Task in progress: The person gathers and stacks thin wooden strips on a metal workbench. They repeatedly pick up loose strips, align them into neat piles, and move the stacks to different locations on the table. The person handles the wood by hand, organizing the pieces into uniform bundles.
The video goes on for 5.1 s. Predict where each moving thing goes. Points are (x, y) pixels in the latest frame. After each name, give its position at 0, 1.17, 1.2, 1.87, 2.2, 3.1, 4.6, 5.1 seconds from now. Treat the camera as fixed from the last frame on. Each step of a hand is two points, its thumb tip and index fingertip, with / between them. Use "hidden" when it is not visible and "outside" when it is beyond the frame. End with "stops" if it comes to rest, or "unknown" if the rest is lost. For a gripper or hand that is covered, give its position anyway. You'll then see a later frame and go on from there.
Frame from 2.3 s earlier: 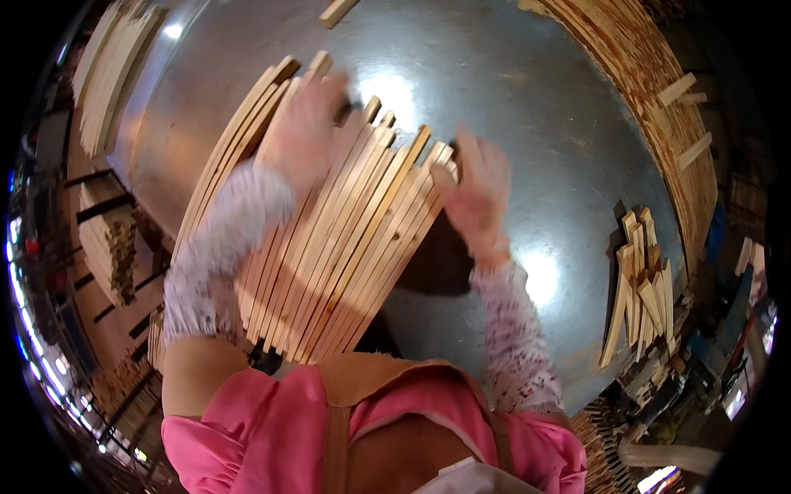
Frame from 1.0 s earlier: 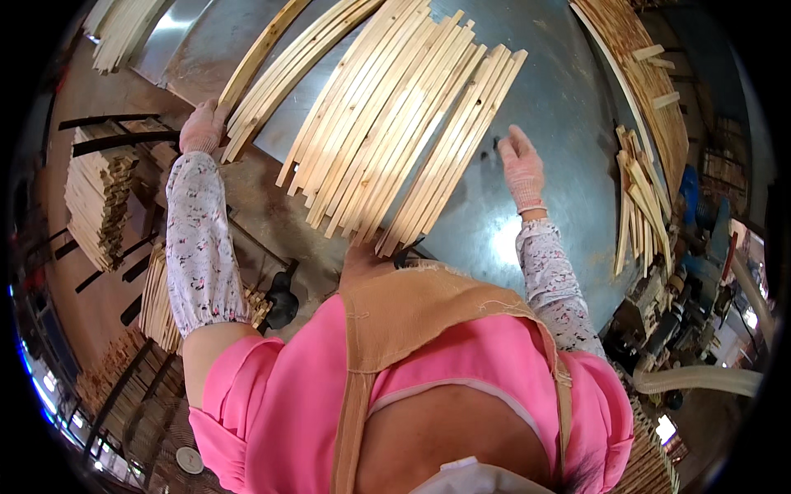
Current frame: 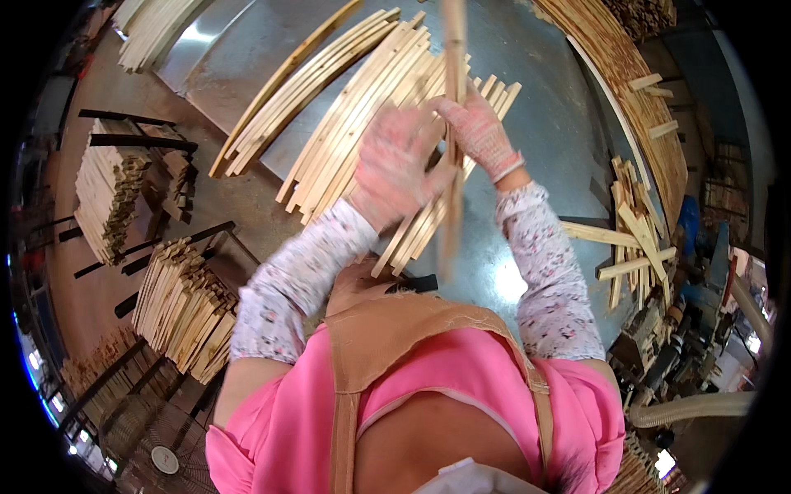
wide bundle of wooden strips: (377, 136) (377, 136) (377, 136) (377, 153) (379, 149) (505, 64) (302, 77) (192, 24)
small bundle of long wooden strips: (300, 84) (300, 84) (300, 84) (300, 84) (300, 84) hidden (255, 55) (178, 21)
pale wooden strip: hidden (473, 149) (447, 104) (261, 83) (251, 102) hidden hidden hidden
left hand: (449, 160)/(442, 119) (396, 142)/(420, 125) (426, 156)/(459, 148) (242, 101)/(239, 100) (303, 125)/(294, 104) (419, 10)/outside (243, 104)/(221, 72) (165, 51)/(157, 27)
right hand: (437, 105)/(444, 79) (457, 188)/(454, 166) (448, 190)/(443, 166) (437, 181)/(446, 178) (442, 160)/(460, 158) (571, 80)/(601, 67) (349, 110)/(373, 100) (238, 58)/(265, 56)

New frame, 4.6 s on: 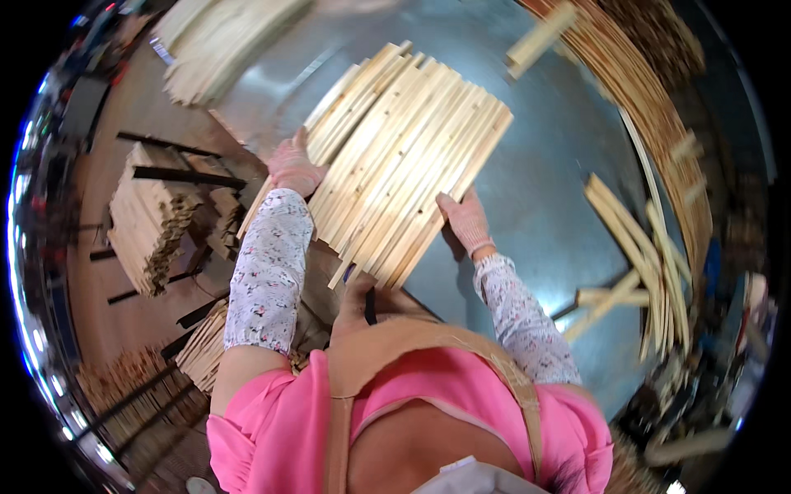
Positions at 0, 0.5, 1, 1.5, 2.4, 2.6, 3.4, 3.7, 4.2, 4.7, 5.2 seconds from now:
wide bundle of wooden strips: (408, 167) (292, 86) (289, 76) (288, 68) (282, 65) (284, 74) (280, 76) (278, 66) (271, 66) stops
small bundle of long wooden strips: (340, 117) (241, 54) (247, 50) (247, 41) stops
narrow bundle of wooden strips: hidden hidden hidden hidden hidden hidden hidden (580, 148) (533, 174) (557, 192) (568, 195)
short wooden strip: hidden hidden hidden hidden hidden hidden hidden hidden (696, 230) (696, 230) (657, 248)
pale wooden strip: hidden hidden hidden hidden hidden hidden hidden hidden (638, 239) (638, 239) (634, 216)
left hand: (323, 166)/(298, 127) (228, 87)/(217, 57) (236, 99)/(226, 74) (266, 119)/(262, 92) (262, 112)/(256, 86) (270, 130)/(264, 105) (228, 112)/(232, 83) (243, 102)/(232, 77) (502, 214)/(500, 209) (518, 227)/(517, 214) (523, 220)/(519, 218)
right hand: (440, 194)/(457, 180) (316, 113)/(342, 112) (348, 64)/(365, 58) (361, 18)/(366, 21) (330, 48)/(364, 37) (354, 27)/(367, 28) (286, 101)/(296, 101) (469, 125)/(490, 120) (557, 219)/(579, 213) (531, 244)/(548, 237) (578, 250)/(584, 255)

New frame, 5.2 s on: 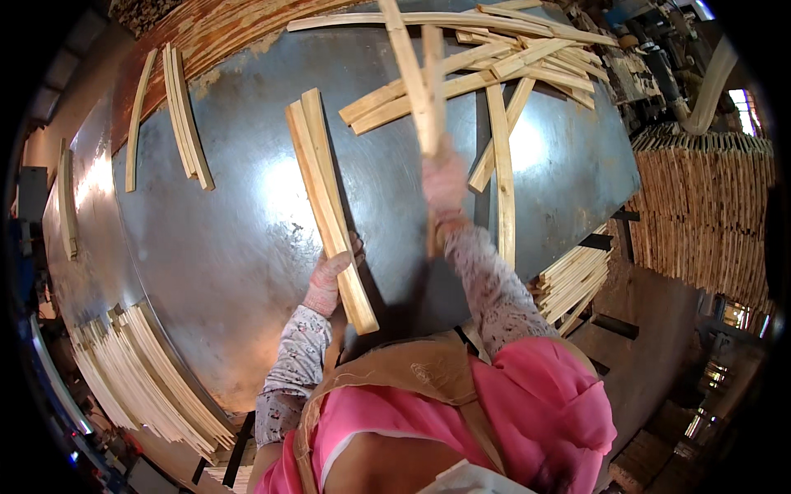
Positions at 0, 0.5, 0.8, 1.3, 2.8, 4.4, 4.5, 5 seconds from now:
narrow bundle of wooden strips: (326, 210) (330, 222) (351, 228) (346, 241) (229, 350) (196, 373) stops
short wooden strip: (433, 136) (365, 238) (413, 256) (386, 290) hidden hidden hidden hidden
pale wooden strip: (410, 74) (370, 80) (400, 53) (400, 53) hidden hidden hidden hidden
flat wooden strip: (504, 177) (504, 177) (504, 177) (425, 192) (241, 339) hidden hidden hidden
slim bunch of wooden strips: hidden hidden hidden hidden hidden (291, 256) (277, 263) (282, 276)
thin wooden strip: hidden hidden hidden hidden hidden (351, 150) (331, 167) (285, 272)
knotty wooden strip: hidden hidden hidden hidden hidden (383, 82) (383, 82) (332, 111)
left hand: (347, 252)/(350, 235) (319, 245)/(350, 240) (336, 250)/(372, 244) (329, 253)/(357, 253) (267, 383)/(239, 381) (326, 341)/(330, 339) (319, 330)/(325, 324) (287, 305)/(311, 281)
right hand: (420, 163)/(431, 155) (407, 145)/(417, 128) (419, 228)/(428, 213) (390, 271)/(384, 265) (256, 345)/(255, 314) (387, 152)/(372, 137) (371, 170)/(360, 158) (355, 110)/(338, 90)

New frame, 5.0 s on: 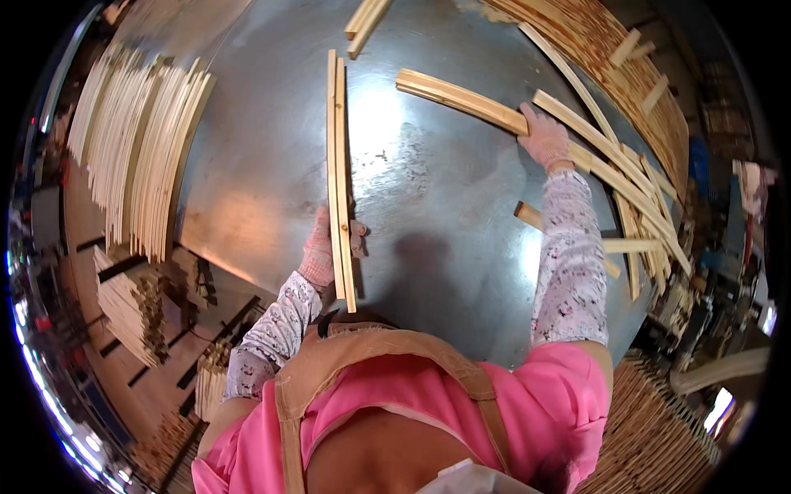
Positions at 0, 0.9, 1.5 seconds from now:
slim bunch of wooden strips: (339, 179) (294, 193) (228, 186)
thin wooden strip: (344, 179) (303, 192) (228, 186)
knotty wooden strip: (501, 116) (360, 187) (224, 189)
left hand: (318, 204)/(353, 207) (285, 220)/(303, 218) (219, 213)/(223, 206)
right hand: (515, 134)/(520, 108) (357, 187)/(364, 189) (231, 205)/(246, 191)

